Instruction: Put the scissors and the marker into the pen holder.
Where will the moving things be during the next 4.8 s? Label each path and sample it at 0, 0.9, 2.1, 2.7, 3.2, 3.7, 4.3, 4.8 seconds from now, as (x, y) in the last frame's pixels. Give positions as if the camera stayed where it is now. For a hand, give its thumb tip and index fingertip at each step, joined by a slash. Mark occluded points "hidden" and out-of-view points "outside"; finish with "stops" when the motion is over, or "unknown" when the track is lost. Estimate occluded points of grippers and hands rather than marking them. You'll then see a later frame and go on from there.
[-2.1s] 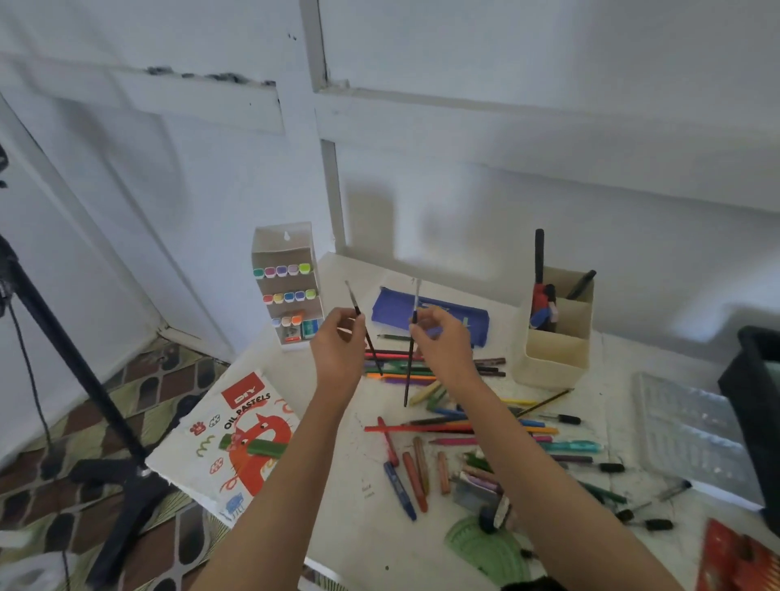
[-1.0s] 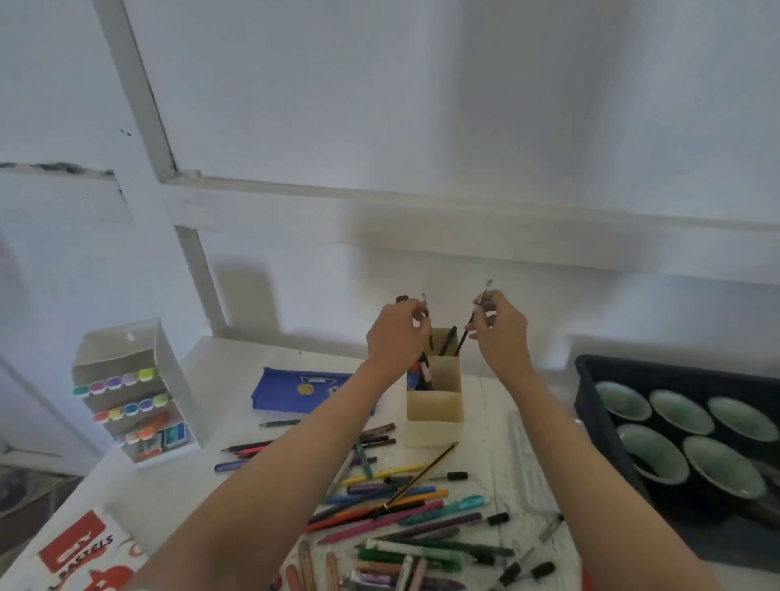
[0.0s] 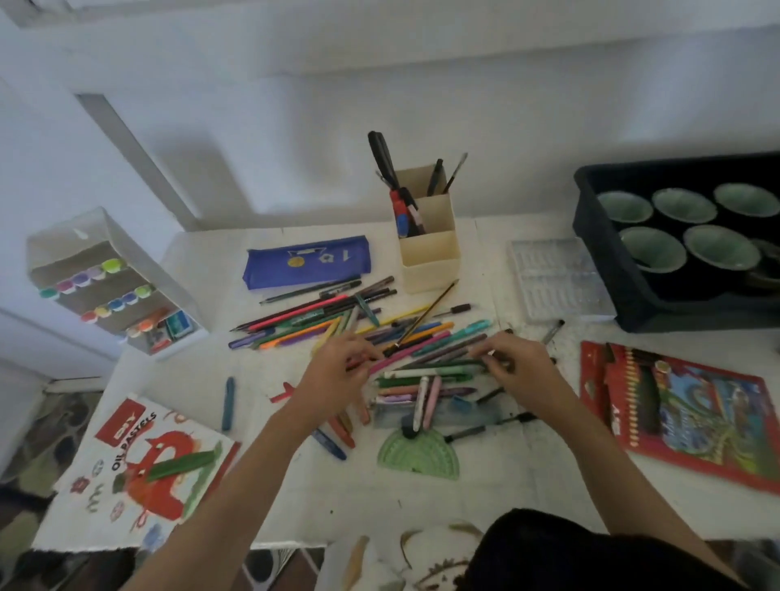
clear pen with black cap: (490, 426) (490, 426) (407, 274) (412, 258) stops
clear pen with black cap: (494, 394) (499, 393) (492, 262) hidden hidden hidden hidden hidden
clear pen with black cap: (490, 343) (490, 343) (490, 343) (490, 343) (490, 343) (492, 342) (465, 283) (431, 236)
clear pen with black cap: (550, 334) (550, 334) (550, 334) (550, 334) (548, 363) (553, 363) (607, 313) (508, 189)
left hand: (362, 364)/(381, 359) (468, 457)/(460, 434) (382, 286)/(380, 272) (392, 267)/(374, 240) (458, 366)/(467, 368) (482, 362)/(479, 354) (470, 280)/(473, 284) (399, 229)/(408, 225)
right hand: (485, 360)/(471, 357) (513, 393)/(499, 379) (487, 257)/(481, 244) (450, 252)/(432, 220) (535, 355)/(531, 351) (551, 357)/(544, 353) (547, 307)/(555, 298) (468, 205)/(461, 199)

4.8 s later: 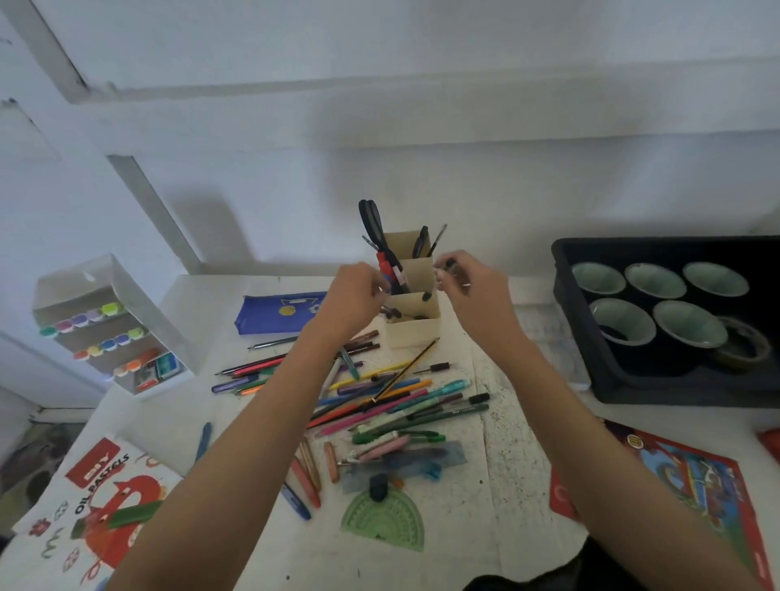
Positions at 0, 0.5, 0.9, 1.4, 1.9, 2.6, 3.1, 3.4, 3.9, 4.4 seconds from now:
clear pen with black cap: (453, 271) (390, 289) hidden hidden hidden hidden hidden hidden hidden hidden
clear pen with black cap: (425, 369) (425, 369) (425, 369) (425, 369) (431, 372) (393, 312) (395, 309) hidden hidden hidden
clear pen with black cap: (463, 402) (463, 402) (463, 402) (455, 399) (467, 381) (438, 295) (427, 300) hidden hidden hidden
left hand: (379, 287)/(388, 283) (380, 292)/(378, 275) (367, 356)/(376, 353) (383, 371)/(382, 363) (397, 369)/(392, 367) (363, 299)/(369, 293) (377, 298)/(385, 284) (354, 337)/(367, 328) (307, 452)/(314, 430) (313, 452)/(311, 426)
right hand: (440, 271)/(434, 265) (396, 299)/(393, 289) (446, 339)/(438, 334) (459, 406)/(453, 399) (480, 383)/(481, 379) (435, 296)/(434, 297) (429, 310)/(419, 289) (471, 352)/(461, 335) (515, 404)/(509, 379) (515, 407)/(507, 383)

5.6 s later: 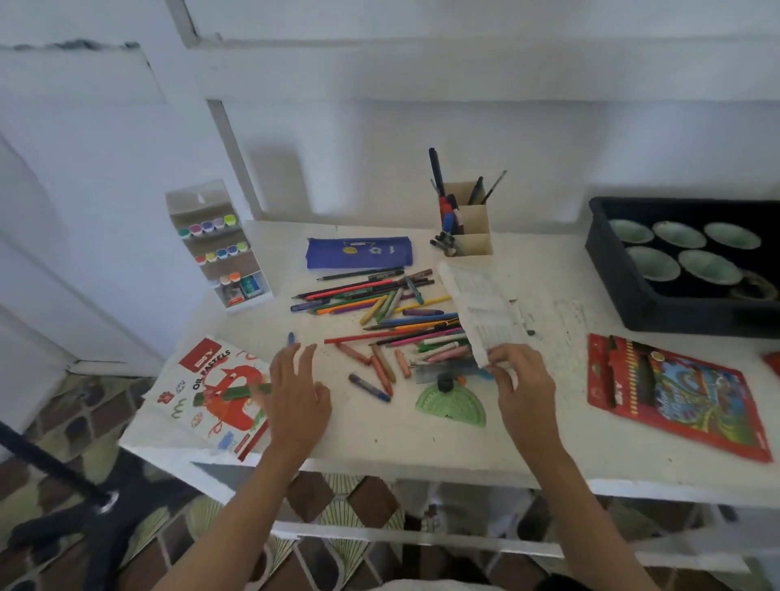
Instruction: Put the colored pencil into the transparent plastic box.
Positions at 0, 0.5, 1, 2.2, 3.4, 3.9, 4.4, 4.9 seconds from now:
transparent plastic tray: (483, 310) (375, 345) (245, 378) (344, 391) stops
dark blue oil pastel: (369, 388) (369, 388) (369, 388) (369, 388) (369, 388) (408, 370) (327, 363) (297, 383)
left hand: (318, 385)/(310, 351) (263, 397)/(261, 375) (226, 375)/(213, 371) (303, 383)/(267, 359) (296, 377)/(291, 356) (305, 402)/(289, 359) stops
right hand: (492, 368)/(491, 360) (393, 394)/(387, 392) (287, 420)/(263, 419) (372, 344)/(359, 336) (429, 362)/(432, 357) (410, 368)/(416, 356) (331, 366)/(332, 351) (297, 381)/(291, 363)

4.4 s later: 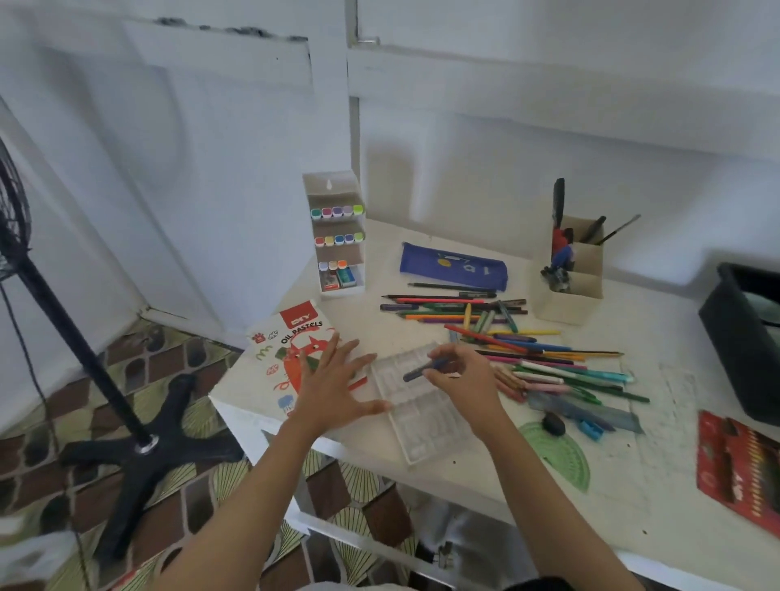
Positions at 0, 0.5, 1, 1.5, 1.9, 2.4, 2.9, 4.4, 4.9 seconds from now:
dark blue oil pastel: (425, 368) (391, 381) (381, 380) stops
red oil pastel: (460, 366) (460, 366) (460, 366) (460, 366) (469, 363) (389, 371) (384, 376) stops
light blue oil pastel: (453, 338) (453, 338) (453, 338) (453, 338) (453, 338) (453, 338) (453, 338) (394, 373) (397, 375)
right hand: (425, 372)/(431, 358) (384, 378)/(382, 359) (376, 380)/(379, 390) (478, 370)/(484, 369) (476, 364)/(483, 367) (396, 377)/(398, 375) (392, 387)/(394, 393) (399, 370)/(401, 362) (411, 375)/(404, 369)

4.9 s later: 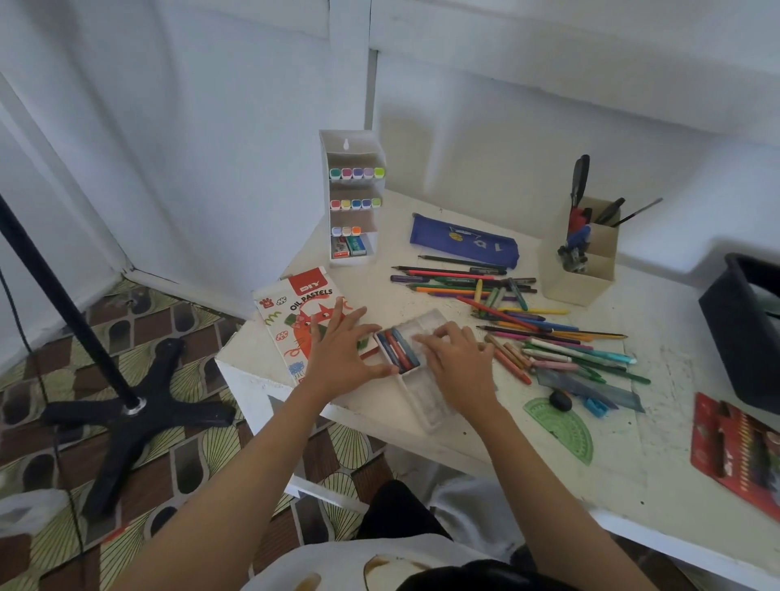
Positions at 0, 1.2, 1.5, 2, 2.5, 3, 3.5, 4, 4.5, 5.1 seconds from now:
red-orange oil pastel: (512, 368) (471, 336) (435, 333) (416, 343) stops
brown oil pastel: (507, 353) (507, 353) (507, 353) (507, 353) (500, 342) (493, 332) (432, 345) (424, 337) stops
left hand: (399, 364)/(382, 325) (397, 362)/(384, 322) (398, 364)/(385, 321) (398, 363)/(385, 321) (396, 361)/(382, 321) (397, 361)/(386, 319) (399, 361)/(385, 319) (406, 358)/(385, 316) (406, 349)/(382, 315) (412, 350)/(383, 318)
right hand: (425, 347)/(418, 341) (478, 332)/(481, 317) (436, 336)/(433, 325) (422, 350)/(418, 338) (451, 335)/(446, 326) (488, 332)/(492, 331) (436, 345)/(428, 331) (429, 352)/(419, 346) (439, 302)/(430, 303) (398, 278)/(397, 278)

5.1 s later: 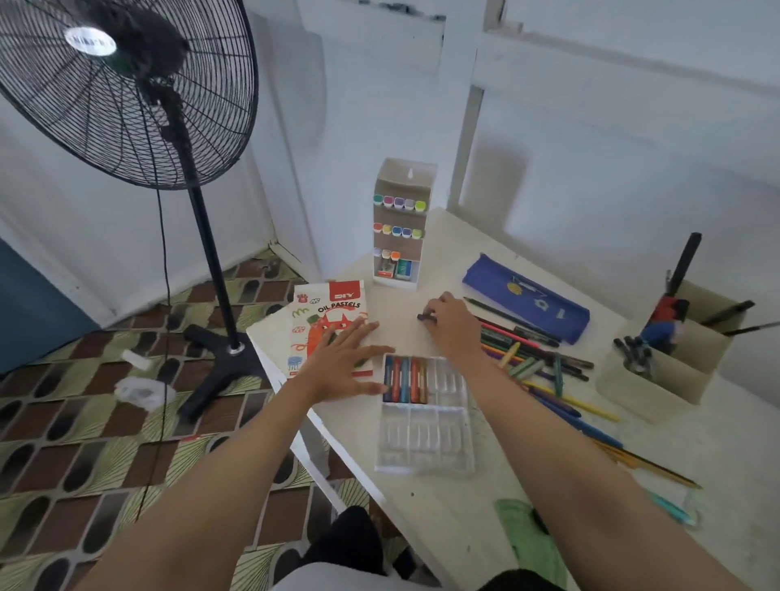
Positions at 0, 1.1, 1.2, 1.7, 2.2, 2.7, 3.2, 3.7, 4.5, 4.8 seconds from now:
purple oil pastel: (428, 317) (433, 383) stops
green oil pastel: hidden hidden hidden hidden (492, 342) (446, 382) stops
black oil pastel: (536, 336) (536, 336) (536, 336) (536, 336) (536, 336) (536, 336) (536, 336) (528, 333) (470, 364) (453, 385)
right hand: (427, 312)/(429, 311) (438, 396)/(432, 391) (438, 400)/(433, 390) (502, 332)/(498, 321) (485, 338)/(485, 333) (441, 379)/(446, 358) (436, 382)/(441, 369) (548, 333)/(532, 321) (478, 367)/(464, 356) (462, 380)/(443, 372)

